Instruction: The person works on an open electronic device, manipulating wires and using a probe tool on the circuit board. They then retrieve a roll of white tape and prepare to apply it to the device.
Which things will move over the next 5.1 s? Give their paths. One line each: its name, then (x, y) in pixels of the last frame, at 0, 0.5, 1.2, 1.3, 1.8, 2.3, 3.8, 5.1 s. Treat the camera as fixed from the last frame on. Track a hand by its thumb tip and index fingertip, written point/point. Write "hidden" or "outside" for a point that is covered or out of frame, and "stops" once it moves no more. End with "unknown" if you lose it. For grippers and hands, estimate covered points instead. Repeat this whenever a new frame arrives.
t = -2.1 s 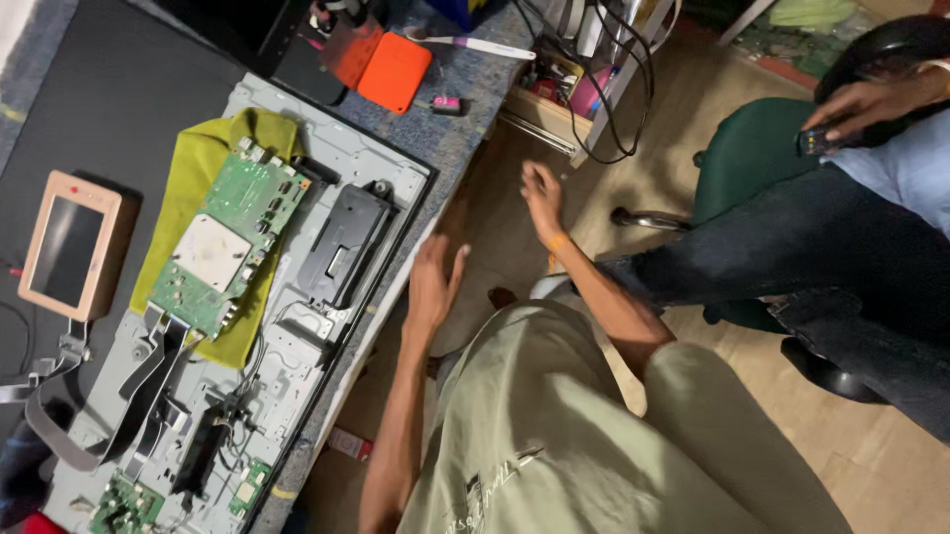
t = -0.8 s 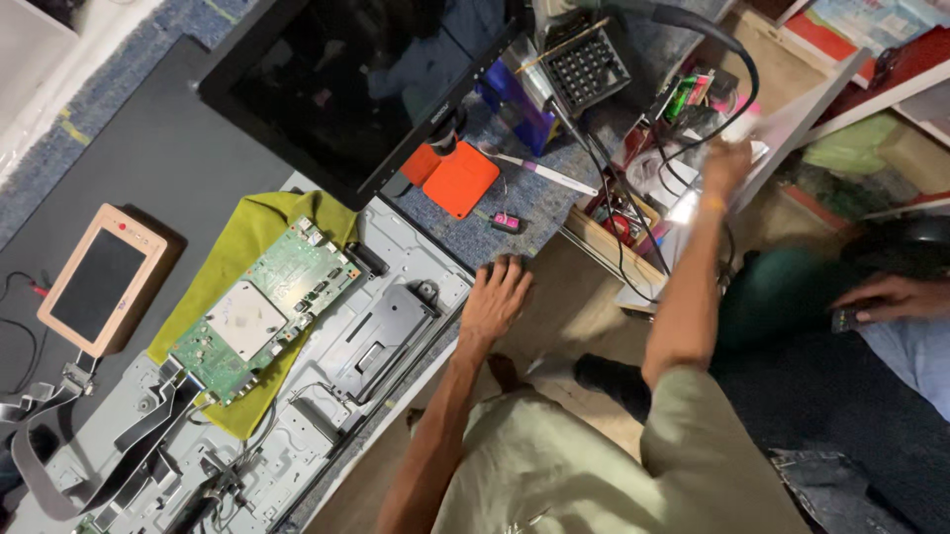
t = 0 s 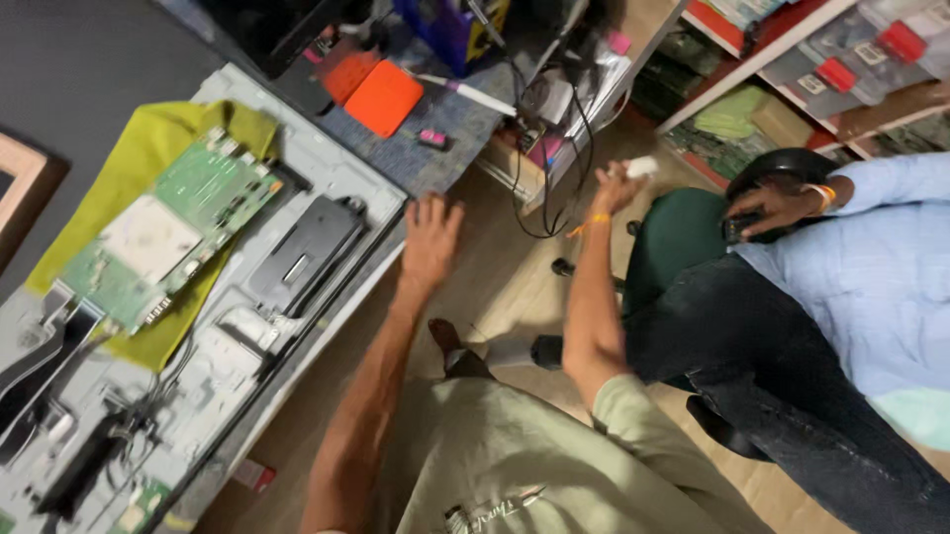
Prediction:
white tape roll: (640, 168) (363, 441) outside outside outside outside outside outside
left hand: (465, 239)/(457, 209) (342, 439)/(326, 429) outside outside outside outside outside outside
right hand: (630, 144)/(655, 144) (363, 434)/(370, 433) outside outside outside outside outside outside

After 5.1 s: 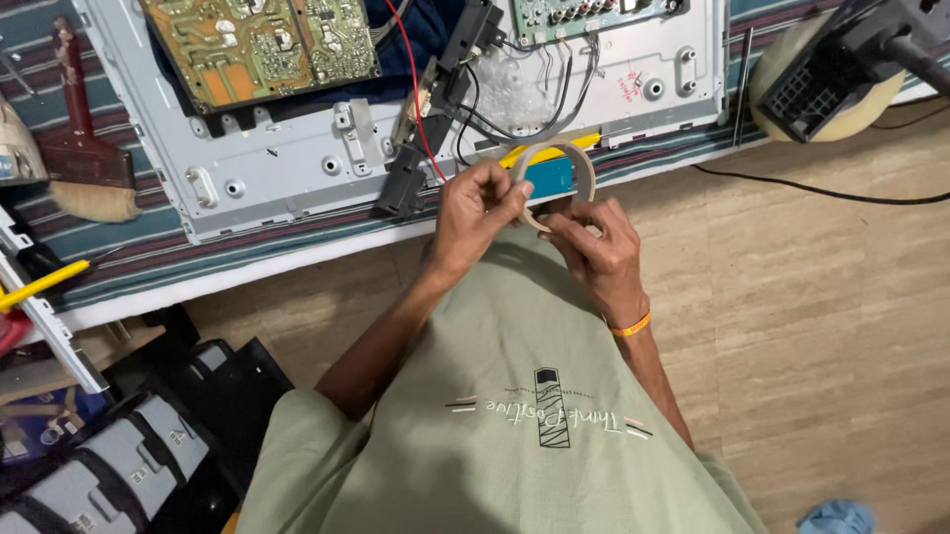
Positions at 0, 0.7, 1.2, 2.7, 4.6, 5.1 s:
white tape roll: (554, 184) (536, 219) (552, 243) (523, 195) (499, 234) (480, 255)
left hand: (525, 186)/(505, 193) (491, 225)/(485, 209) (442, 221)/(428, 209) (484, 190)/(477, 174) (483, 191)/(485, 166) (476, 205)/(465, 187)
right hand: (546, 235)/(552, 218) (535, 269)/(539, 243) (552, 253)/(557, 235) (520, 239)/(536, 230) unknown

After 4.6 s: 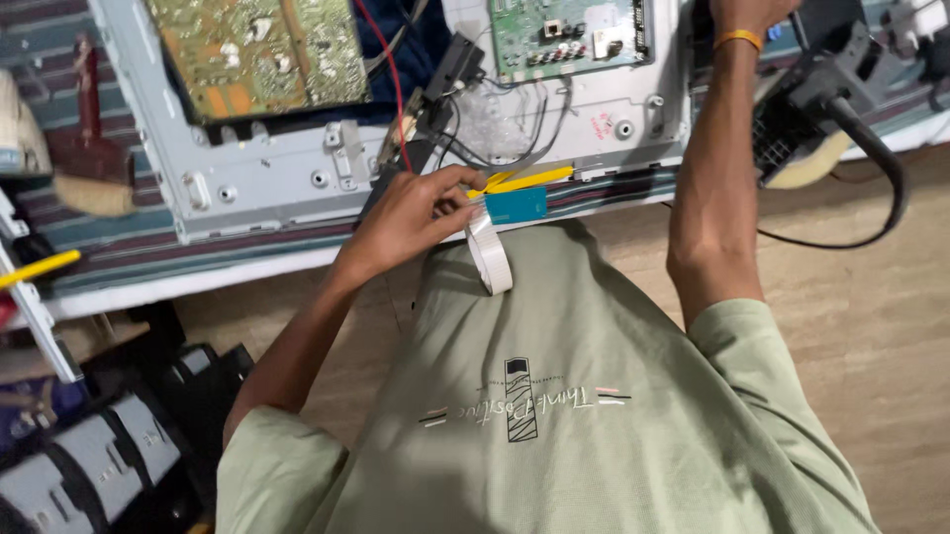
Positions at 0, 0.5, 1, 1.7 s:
white tape roll: (488, 254) (468, 272) (459, 289) (433, 278)
left hand: (475, 212)/(479, 189) (468, 224)/(459, 207) (465, 253)/(454, 245) (435, 223)/(426, 209)

